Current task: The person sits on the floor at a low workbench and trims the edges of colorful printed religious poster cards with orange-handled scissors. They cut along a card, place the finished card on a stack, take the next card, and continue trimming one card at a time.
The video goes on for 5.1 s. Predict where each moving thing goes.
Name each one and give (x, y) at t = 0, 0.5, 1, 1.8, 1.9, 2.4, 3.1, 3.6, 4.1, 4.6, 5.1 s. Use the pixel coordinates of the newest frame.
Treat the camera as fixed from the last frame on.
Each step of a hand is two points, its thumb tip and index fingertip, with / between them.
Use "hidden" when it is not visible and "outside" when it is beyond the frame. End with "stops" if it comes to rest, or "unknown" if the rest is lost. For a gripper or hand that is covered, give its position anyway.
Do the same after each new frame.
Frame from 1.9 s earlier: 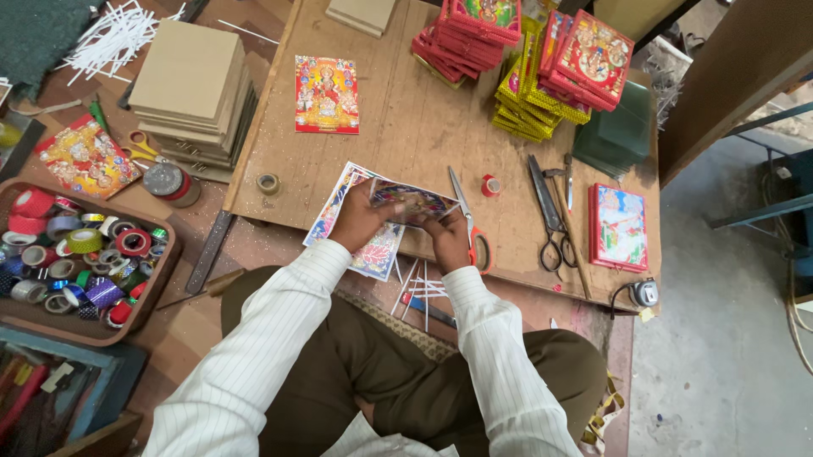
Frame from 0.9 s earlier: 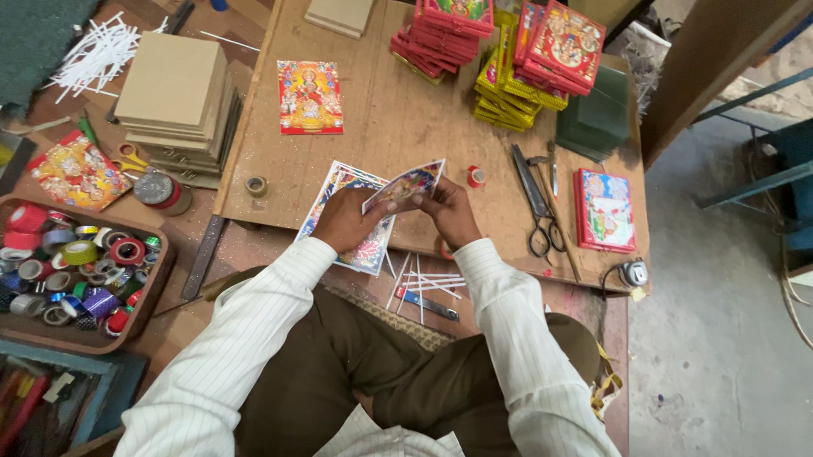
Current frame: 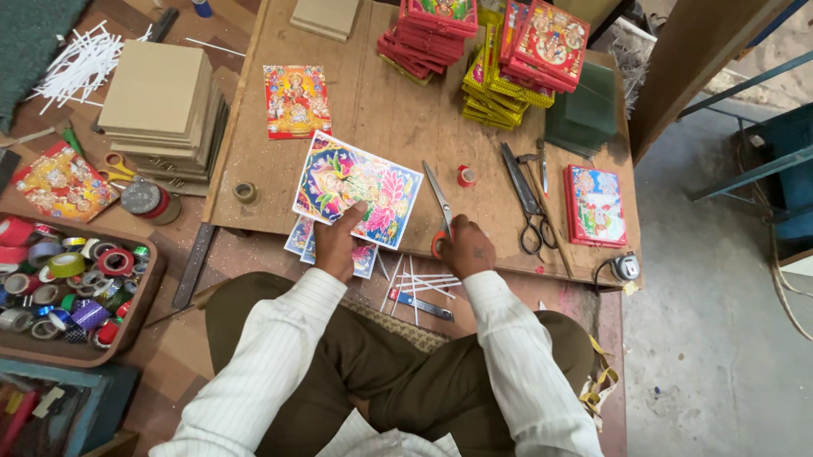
blue goddess poster card: (358, 190) (350, 188) (356, 189) (363, 199) (363, 199) (364, 201) (365, 203) (368, 202) (378, 209) (380, 214) (383, 220)
orange-handled scissors: (446, 213) (432, 258) (406, 289) (405, 291) (404, 290) (408, 290) (409, 290) (415, 291) (416, 286) (418, 285) (423, 282)
left hand: (363, 206)/(353, 190) (359, 203)/(347, 191) (363, 209)/(341, 196) (370, 217)/(363, 210) (370, 219)/(362, 210) (371, 220)/(364, 210) (372, 221)/(366, 214) (376, 220)/(366, 210) (382, 224)/(366, 208) (385, 230)/(374, 216) (389, 239)/(381, 226)
right hand: (442, 242)/(456, 227) (452, 260)/(432, 269) (407, 323)/(399, 302) (406, 321)/(402, 297) (407, 321)/(402, 297) (410, 320)/(405, 296) (407, 319)/(404, 295) (408, 321)/(410, 294) (413, 310)/(410, 287) (410, 306)/(412, 284) (415, 297)/(418, 273)

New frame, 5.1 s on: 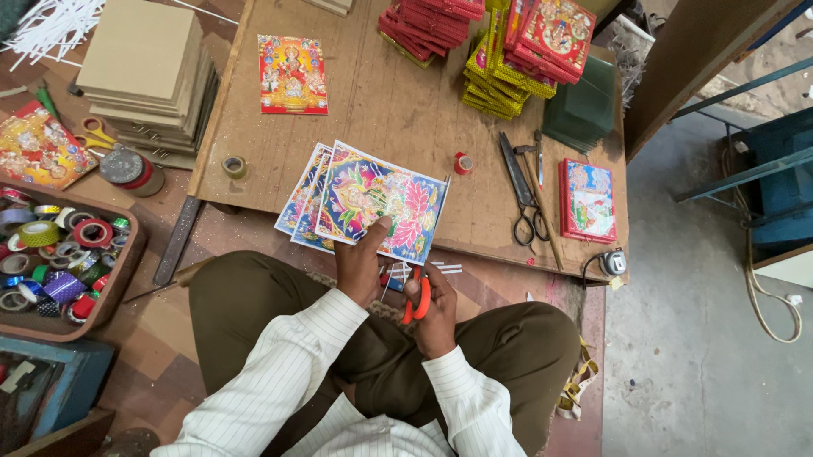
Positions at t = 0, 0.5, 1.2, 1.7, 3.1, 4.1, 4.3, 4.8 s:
blue goddess poster card: (380, 202) (391, 213) (385, 213) (364, 180) (373, 194) (386, 210) (387, 209) (391, 223)
orange-handled scissors: (423, 265) (477, 231) (459, 241) (415, 297) (418, 292) (421, 291) stops
left hand: (386, 222)/(377, 209) (386, 234)/(388, 213) (378, 226)/(381, 219) (357, 200)/(358, 186) (366, 210)/(369, 199) (376, 222)/(379, 211) (377, 223)/(380, 211) (382, 235)/(382, 232)
right hand: (409, 282)/(413, 258) (449, 251)/(458, 231) (420, 259)/(438, 241) (408, 347)/(403, 311) (396, 332)/(405, 304) (397, 318)/(406, 299) (397, 318)/(405, 299) (407, 306)/(408, 280)

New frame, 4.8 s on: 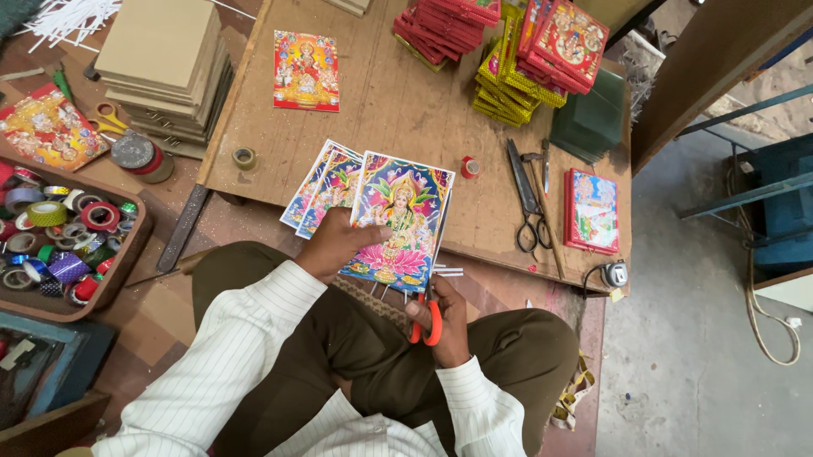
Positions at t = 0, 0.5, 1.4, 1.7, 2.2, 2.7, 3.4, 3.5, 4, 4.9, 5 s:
blue goddess poster card: (398, 221) (399, 224) (401, 228) (405, 228) (405, 234) (401, 260) (391, 202) (391, 199) (397, 183) (370, 173) (371, 177)
orange-handled scissors: (428, 289) (430, 291) (429, 292) (432, 290) (438, 276) (471, 219) (448, 195) (449, 191) (467, 199) (416, 283) (418, 280)
left hand: (388, 232)/(387, 230) (390, 235)/(394, 228) (390, 241)/(394, 231) (393, 241)/(397, 233) (393, 247)/(398, 237) (382, 256)/(377, 249) (363, 204)/(354, 192) (364, 202)/(361, 188) (389, 217)/(403, 216) (373, 195)/(396, 196) (376, 198)/(398, 198)
right hand: (409, 304)/(411, 279) (407, 298)/(412, 276) (402, 295)/(411, 274) (406, 296)/(415, 274) (408, 295)/(419, 280) (443, 251)/(462, 217) (420, 214)/(436, 191) (420, 211)/(436, 188) (435, 219)/(444, 197) (394, 322)/(398, 299) (394, 317)/(400, 296)

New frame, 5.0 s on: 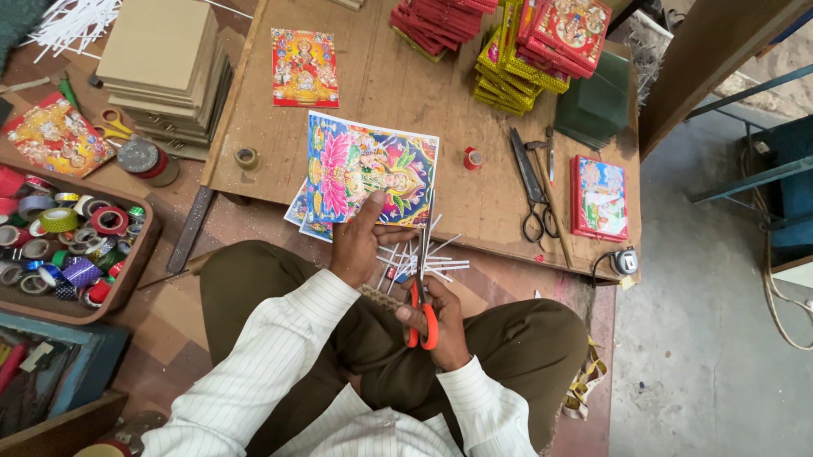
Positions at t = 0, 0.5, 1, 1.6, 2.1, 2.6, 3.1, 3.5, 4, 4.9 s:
blue goddess poster card: (371, 171) (374, 174) (375, 175) (378, 177) (389, 190) (392, 191) (396, 199) (393, 201) (393, 216) (361, 180)
orange-handled scissors: (422, 273) (424, 270) (424, 270) (426, 272) (433, 264) (433, 266) (438, 263) (441, 259) (480, 223) (421, 292)
left hand: (376, 192)/(399, 191) (378, 197)/(400, 199) (380, 199)/(401, 199) (384, 201)/(402, 201) (391, 213)/(408, 216) (395, 214)/(412, 219) (399, 225)/(412, 225) (394, 225)/(411, 225) (381, 224)/(391, 228) (352, 180)/(358, 172)
right hand: (398, 311)/(405, 289) (402, 303)/(407, 285) (402, 305)/(409, 285) (399, 305)/(408, 284) (407, 291)/(417, 276) (406, 287)/(416, 275) (413, 276)/(419, 257) (414, 277)/(421, 265) (449, 249)/(459, 227) (409, 336)/(409, 302)

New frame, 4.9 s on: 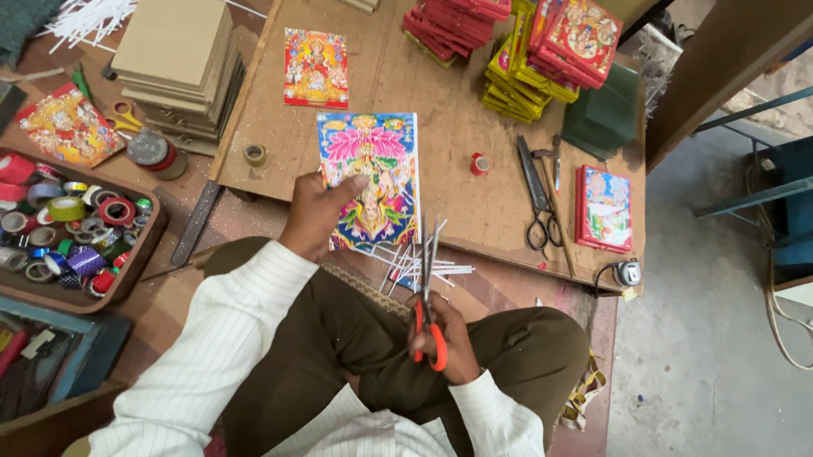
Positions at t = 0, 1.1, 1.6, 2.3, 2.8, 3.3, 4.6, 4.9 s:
blue goddess poster card: (370, 180) (377, 189) (377, 190) (378, 192) (382, 190) (395, 209) (403, 225) (405, 226)
left hand: (361, 180)/(366, 173) (371, 188)/(376, 180) (371, 189)/(376, 180) (372, 191)/(376, 182) (375, 191)/(380, 183) (391, 206)/(390, 208) (398, 221)/(394, 226) (397, 222)/(396, 223)
right hand: (411, 338)/(412, 304) (404, 334)/(410, 306) (404, 334)/(411, 304) (402, 331)/(411, 305) (402, 328)/(410, 306) (407, 321)/(417, 297) (411, 309)/(419, 285) (416, 307)/(420, 282)

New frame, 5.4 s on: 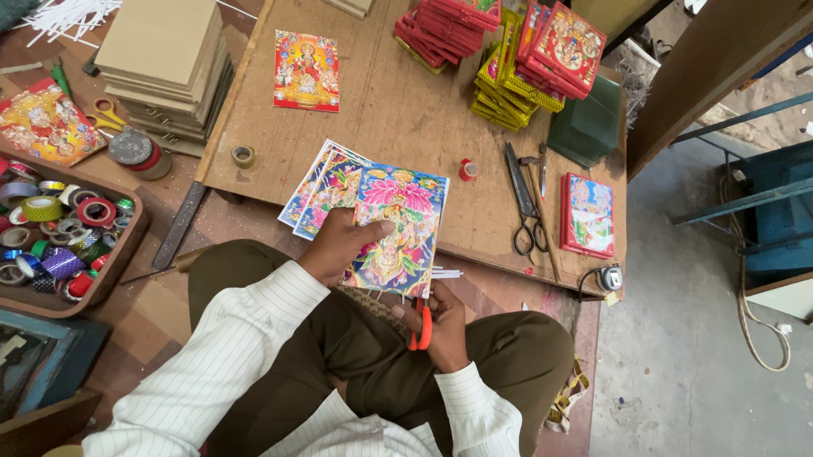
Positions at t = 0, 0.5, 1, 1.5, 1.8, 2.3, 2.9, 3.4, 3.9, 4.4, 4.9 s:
blue goddess poster card: (396, 230) (399, 240) (398, 252) (377, 238) (366, 238) (381, 238) (347, 87) (320, 83) stops
orange-handled scissors: (426, 300) (429, 312) (432, 309) (451, 239) (456, 228) (446, 220) stops
blue goddess poster card: (335, 192) (335, 192) (335, 192) (335, 192) (335, 192) (335, 192) (335, 192) (335, 192) (353, 200) (360, 203) (370, 192)
stack of white-bordered poster cards: (306, 187) (306, 187) (306, 187) (306, 187) (306, 187) (306, 187) (303, 175) (308, 177) (320, 185) (320, 175) (320, 175)
left hand: (389, 226)/(391, 227) (393, 236)/(398, 234) (394, 247)/(396, 248) (367, 235)/(372, 230) (357, 234)/(358, 228) (372, 243)/(356, 239) (301, 215)/(281, 203) (305, 214)/(294, 206) (311, 215)/(306, 212) (332, 221)/(325, 218) (346, 219)/(347, 202)
right hand: (399, 308)/(409, 283) (409, 305)/(417, 275) (410, 296)/(417, 272) (448, 262)/(461, 247) (459, 238)/(461, 226) (431, 228)/(434, 192) (360, 100)/(364, 96) (376, 218)/(386, 212) (378, 245)/(381, 242) (383, 246)/(384, 244) (398, 222)/(400, 211)

